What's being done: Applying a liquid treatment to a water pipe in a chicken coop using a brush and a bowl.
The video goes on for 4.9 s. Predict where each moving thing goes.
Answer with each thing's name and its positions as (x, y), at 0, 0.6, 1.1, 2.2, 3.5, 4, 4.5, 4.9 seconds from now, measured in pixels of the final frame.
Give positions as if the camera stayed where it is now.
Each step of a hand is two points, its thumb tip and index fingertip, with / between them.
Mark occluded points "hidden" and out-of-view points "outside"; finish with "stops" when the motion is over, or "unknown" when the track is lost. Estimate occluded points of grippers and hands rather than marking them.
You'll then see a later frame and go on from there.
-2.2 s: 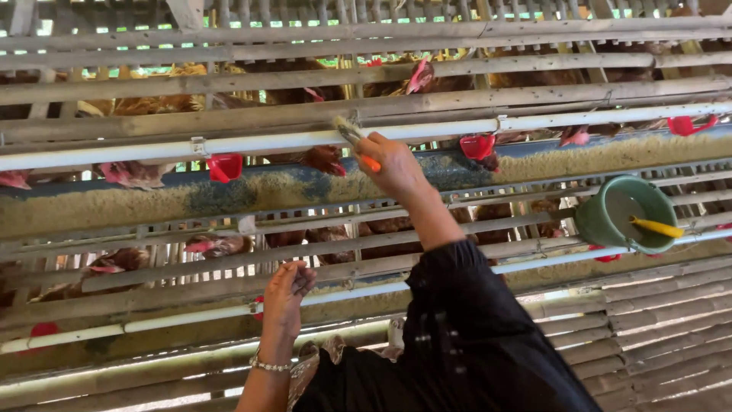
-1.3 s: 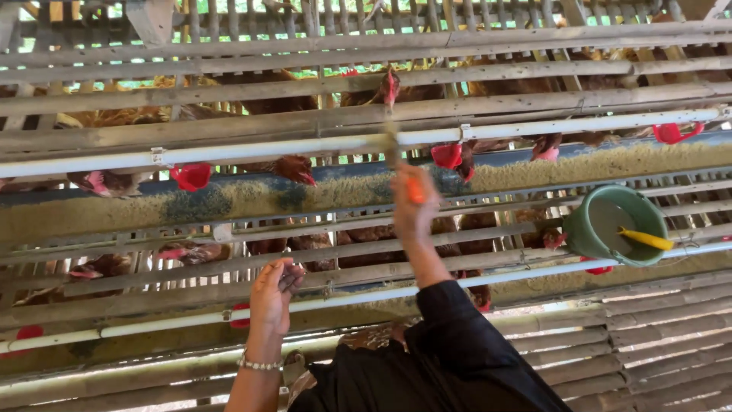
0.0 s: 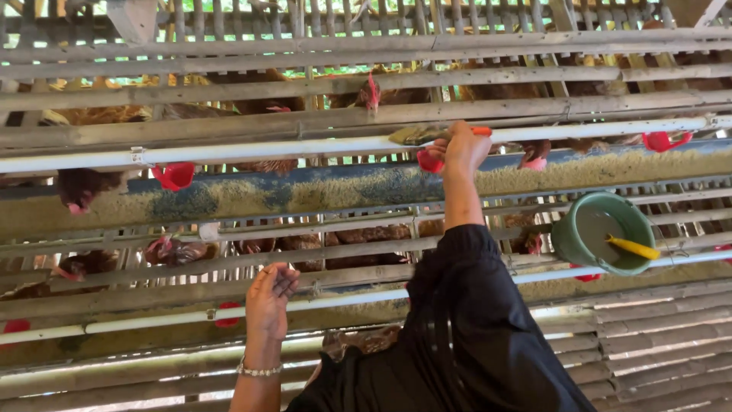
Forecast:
orange-handled paintbrush: (439, 134) (409, 166) (335, 188) (435, 164) (473, 162) (520, 158) (510, 159) (584, 162)
left hand: (277, 272)/(285, 269) (254, 267)/(263, 263) (242, 264)/(254, 261) (304, 240)/(315, 239) (400, 244)/(410, 242) (410, 253)/(419, 250) (426, 226)/(436, 225) (471, 215)/(479, 215)
right hand: (447, 136)/(443, 136) (404, 175)/(402, 172) (333, 222)/(332, 201) (419, 181)/(417, 177) (472, 178)/(473, 175) (519, 168)/(519, 165) (508, 170)/(510, 166) (585, 165)/(585, 165)

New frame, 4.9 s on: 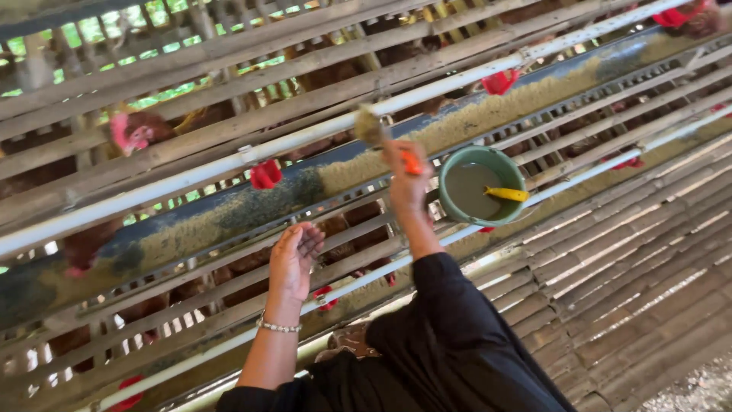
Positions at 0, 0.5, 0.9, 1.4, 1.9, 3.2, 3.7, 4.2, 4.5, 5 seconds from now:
orange-handled paintbrush: (387, 141) (497, 175) (482, 204) (507, 205) (484, 210) (529, 200) (526, 204) (526, 203) (556, 79) (532, 60)
left hand: (297, 229)/(307, 226) (381, 217)/(388, 212) (437, 230)/(443, 229) (467, 222)/(475, 222) (470, 229)/(478, 231) (480, 227)/(487, 226) (480, 224)/(486, 223) (469, 218)/(476, 217) (457, 216)/(465, 214) (438, 227)/(444, 224)
right hand: (389, 144)/(389, 144) (497, 175)/(495, 175) (480, 202)/(480, 201) (507, 210)/(504, 207) (485, 211)/(484, 208) (530, 214)/(528, 208) (526, 215)/(524, 210) (523, 205)/(522, 204) (554, 91)/(555, 88) (520, 71)/(520, 69)

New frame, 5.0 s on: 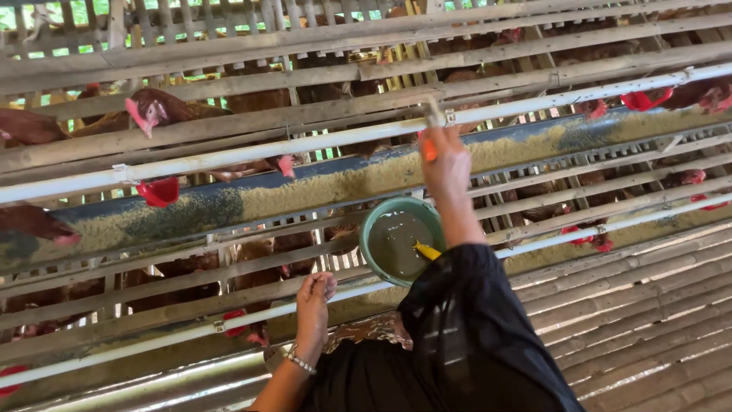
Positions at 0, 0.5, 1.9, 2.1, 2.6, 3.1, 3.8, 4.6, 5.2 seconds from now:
orange-handled paintbrush: (433, 126) (424, 120) (370, 161) (429, 112) (407, 101) (389, 157) (501, 288) (465, 213) (307, 170)
yellow-handled paint roller frame: (426, 250) (426, 250) (426, 250) (426, 250) (426, 250) (426, 250) (413, 257) (374, 261) (257, 280)
left hand: (323, 279)/(332, 277) (321, 283)/(328, 280) (308, 266)/(314, 259) (300, 262)/(308, 257) (290, 261)/(298, 257) (343, 259)/(349, 257) (439, 265)/(429, 269) (373, 286)/(362, 276) (271, 305)/(280, 299)
right hand: (421, 135)/(422, 133) (416, 121)/(413, 134) (385, 171)/(381, 173) (428, 125)/(426, 123) (408, 111)/(413, 121) (392, 166)/(390, 160) (517, 296)/(512, 292) (468, 222)/(466, 218) (315, 189)/(314, 179)

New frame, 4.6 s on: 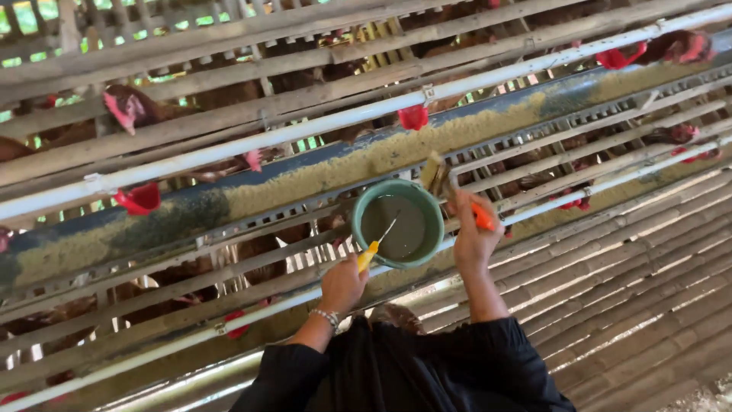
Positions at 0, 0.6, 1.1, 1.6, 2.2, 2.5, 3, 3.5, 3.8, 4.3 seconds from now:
orange-handled paintbrush: (455, 192) (293, 166) (315, 164) (323, 118) (301, 150) (316, 174) (288, 187) (265, 178) (256, 190) (230, 178)
yellow-handled paint roller frame: (371, 251) (249, 283) (141, 302) (84, 320) (77, 318) (106, 308) (170, 288) (152, 303) (127, 317) (87, 319)
left hand: (372, 275)/(360, 267) (272, 304)/(280, 298) (186, 315)/(198, 300) (143, 327)/(160, 312) (135, 330)/(154, 313) (156, 325)/(174, 311) (204, 314)/(216, 305) (195, 324)/(208, 311) (175, 332)/(188, 319) (141, 336)/(159, 320)
right hand: (459, 201)/(456, 197) (303, 184)/(301, 174) (318, 175)/(316, 171) (328, 119)/(326, 116) (304, 163)/(304, 162) (322, 187)/(319, 181) (294, 199)/(288, 194) (268, 195)/(264, 189) (256, 199)/(252, 193) (235, 187)/(230, 179)

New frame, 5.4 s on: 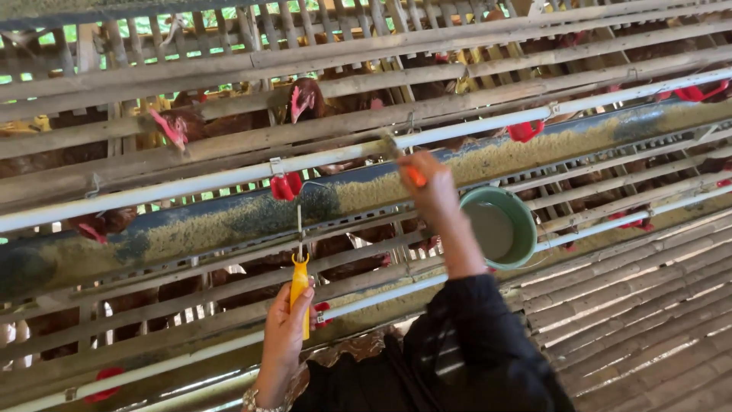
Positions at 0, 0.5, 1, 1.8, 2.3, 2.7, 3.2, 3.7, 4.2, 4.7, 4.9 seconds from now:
orange-handled paintbrush: (400, 158) (406, 123) (406, 111) (335, 191) (317, 191) (306, 191) (346, 138) (328, 169) (330, 176) (316, 191) (318, 212)
yellow-handled paint roller frame: (300, 265) (303, 258) (295, 264) (254, 271) (236, 279) (242, 274) (242, 288) (255, 280) (256, 284) (264, 284) (274, 284)
left hand: (310, 289)/(315, 278) (313, 283)/(319, 274) (304, 287)/(310, 278) (266, 296)/(272, 284) (246, 306)/(254, 294) (250, 304)/(258, 291) (255, 315)/(262, 301) (269, 308)/(274, 297) (271, 307)/(276, 294) (281, 309)/(286, 298) (289, 308)/(292, 296)
right hand: (405, 162)/(399, 158) (406, 124)/(401, 128) (400, 114)/(401, 117) (339, 201)/(334, 199) (330, 202)/(327, 201) (320, 198)/(318, 201) (356, 130)/(367, 126) (342, 166)/(342, 164) (333, 182)/(333, 183) (320, 209)/(317, 211) (319, 213)/(315, 216)

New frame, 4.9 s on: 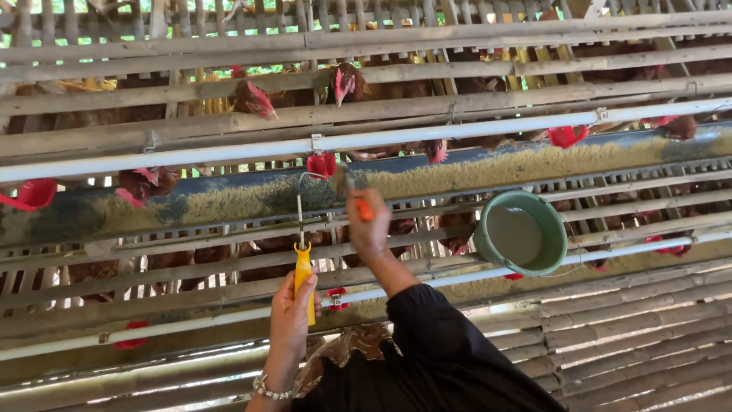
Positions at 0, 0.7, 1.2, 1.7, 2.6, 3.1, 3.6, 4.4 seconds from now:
orange-handled paintbrush: (352, 192) (357, 123) (338, 177) (445, 170) (325, 190) (374, 163) (272, 194) (293, 181)
yellow-handled paint roller frame: (303, 254) (296, 246) (288, 240) (289, 244) (236, 251) (225, 250) (188, 250) (155, 264)
left hand: (314, 279)/(317, 268) (305, 271)/(309, 262) (295, 264)/(302, 255) (293, 271)/(299, 261) (246, 279)/(252, 267) (235, 279)/(242, 268) (197, 276)/(208, 266) (160, 293)/(174, 282)
right hand: (353, 194)/(349, 196) (362, 122)/(362, 118) (351, 186)/(347, 188) (445, 176)/(448, 178) (330, 197)/(326, 199) (370, 175)/(367, 175) (282, 199)/(274, 200) (291, 188)/(291, 189)

